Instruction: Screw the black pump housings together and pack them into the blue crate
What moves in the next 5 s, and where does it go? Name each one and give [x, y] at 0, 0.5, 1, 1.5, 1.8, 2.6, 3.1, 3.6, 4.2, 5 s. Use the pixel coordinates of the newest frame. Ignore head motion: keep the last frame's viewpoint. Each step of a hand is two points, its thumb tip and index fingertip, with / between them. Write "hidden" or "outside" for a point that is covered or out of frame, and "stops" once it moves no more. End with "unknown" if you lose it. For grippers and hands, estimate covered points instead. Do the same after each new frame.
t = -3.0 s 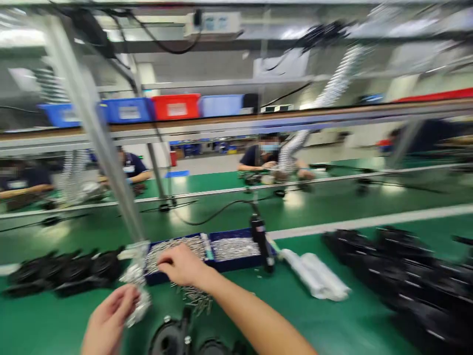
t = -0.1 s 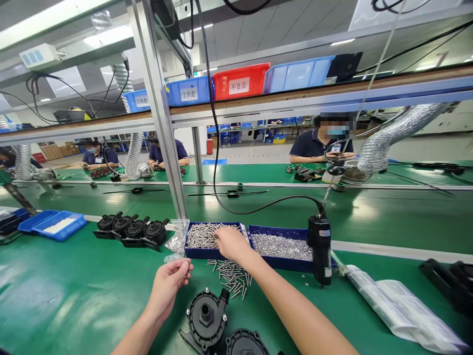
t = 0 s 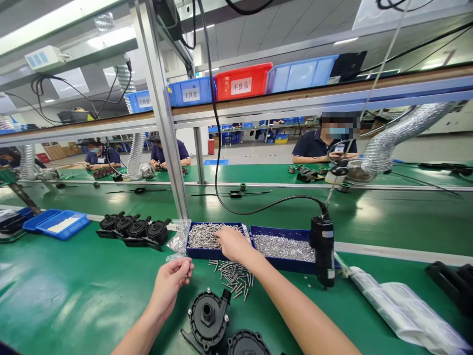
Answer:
black pump housing with bracket: [208, 317] [208, 317] [208, 317] [208, 317] [208, 317] [208, 317] [203, 320] [199, 293] stops
left hand: [193, 261]/[193, 261] [190, 260]/[191, 260] [185, 257]/[186, 254] [185, 258]/[186, 253] [181, 253]/[181, 255] [179, 270]/[182, 271] [171, 265]/[172, 268] [176, 263]/[179, 258] [173, 260]/[177, 265] [178, 264]/[175, 261]
right hand: [222, 239]/[218, 242] [220, 236]/[216, 239] [193, 254]/[189, 256] [192, 260]/[187, 260] [191, 261]/[184, 255] outside [206, 327]/[212, 318] [214, 234]/[208, 235] [214, 233]/[211, 238] [218, 245]/[210, 234]

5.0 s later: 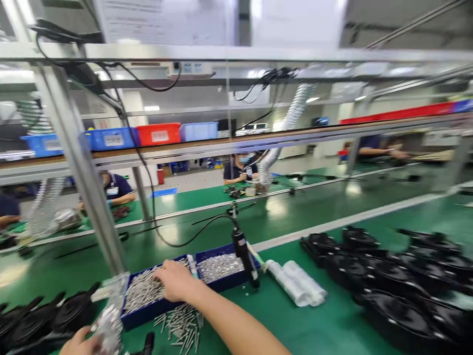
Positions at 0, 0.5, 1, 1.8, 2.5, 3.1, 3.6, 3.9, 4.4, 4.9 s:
long silver screw: hidden hidden hidden [120, 314] outside hidden hidden hidden hidden hidden

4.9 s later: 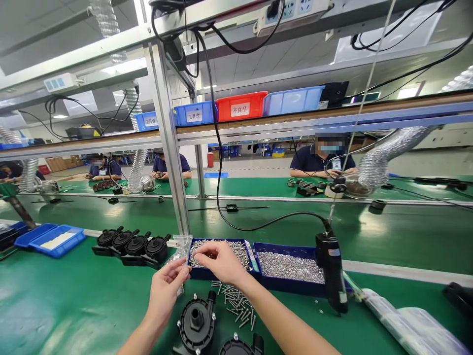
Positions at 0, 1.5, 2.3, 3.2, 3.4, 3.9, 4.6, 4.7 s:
black pump housing with bracket: [238, 348] [238, 348] outside outside stops
left hand: [190, 268]/[187, 259] [168, 287]/[169, 289] [162, 286]/[169, 287] [166, 289]/[168, 294] [165, 290]/[163, 292] [168, 275]/[169, 285] [186, 264]/[186, 271] [186, 265]/[186, 271]
right hand: [195, 256]/[193, 259] outside outside [224, 278]/[222, 284] [229, 258]/[226, 260] [216, 256]/[214, 259] [195, 268]/[189, 274] [194, 269]/[189, 274]

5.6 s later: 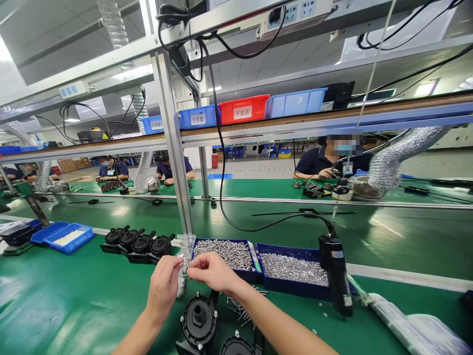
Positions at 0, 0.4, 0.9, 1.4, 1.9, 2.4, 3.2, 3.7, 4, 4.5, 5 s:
long silver screw: [186, 275] [192, 274] [192, 266] [190, 266] [258, 348] hidden hidden hidden hidden hidden hidden
small metal washer: [181, 258] [183, 261] [186, 265] [185, 263] [189, 269] [189, 268] [201, 284] [191, 270] stops
left hand: [179, 264]/[185, 264] [187, 262]/[188, 265] [189, 263]/[190, 266] [188, 263]/[189, 264] [191, 268]/[190, 266] [191, 269]/[190, 266] [200, 286]/[202, 283] [195, 274]/[195, 269] [193, 269]/[192, 263] [194, 271]/[193, 262] [193, 269]/[195, 268]
right hand: [188, 276]/[187, 277] [196, 269]/[193, 272] [198, 268]/[194, 274] [196, 268]/[191, 271] [270, 348]/[261, 354] outside [213, 283]/[206, 274] [193, 268]/[194, 270] [199, 267]/[198, 270] [198, 277]/[194, 275] [200, 275]/[195, 272]

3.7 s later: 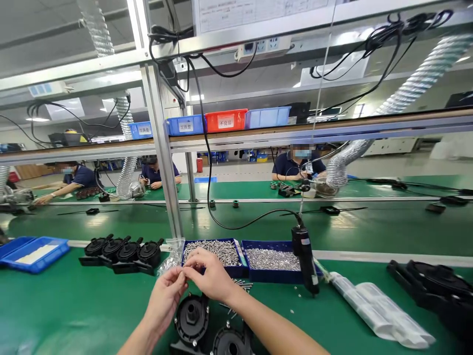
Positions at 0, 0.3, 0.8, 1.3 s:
right hand: [185, 269]/[186, 271] [191, 268]/[189, 271] [190, 277]/[186, 276] [192, 274]/[187, 273]

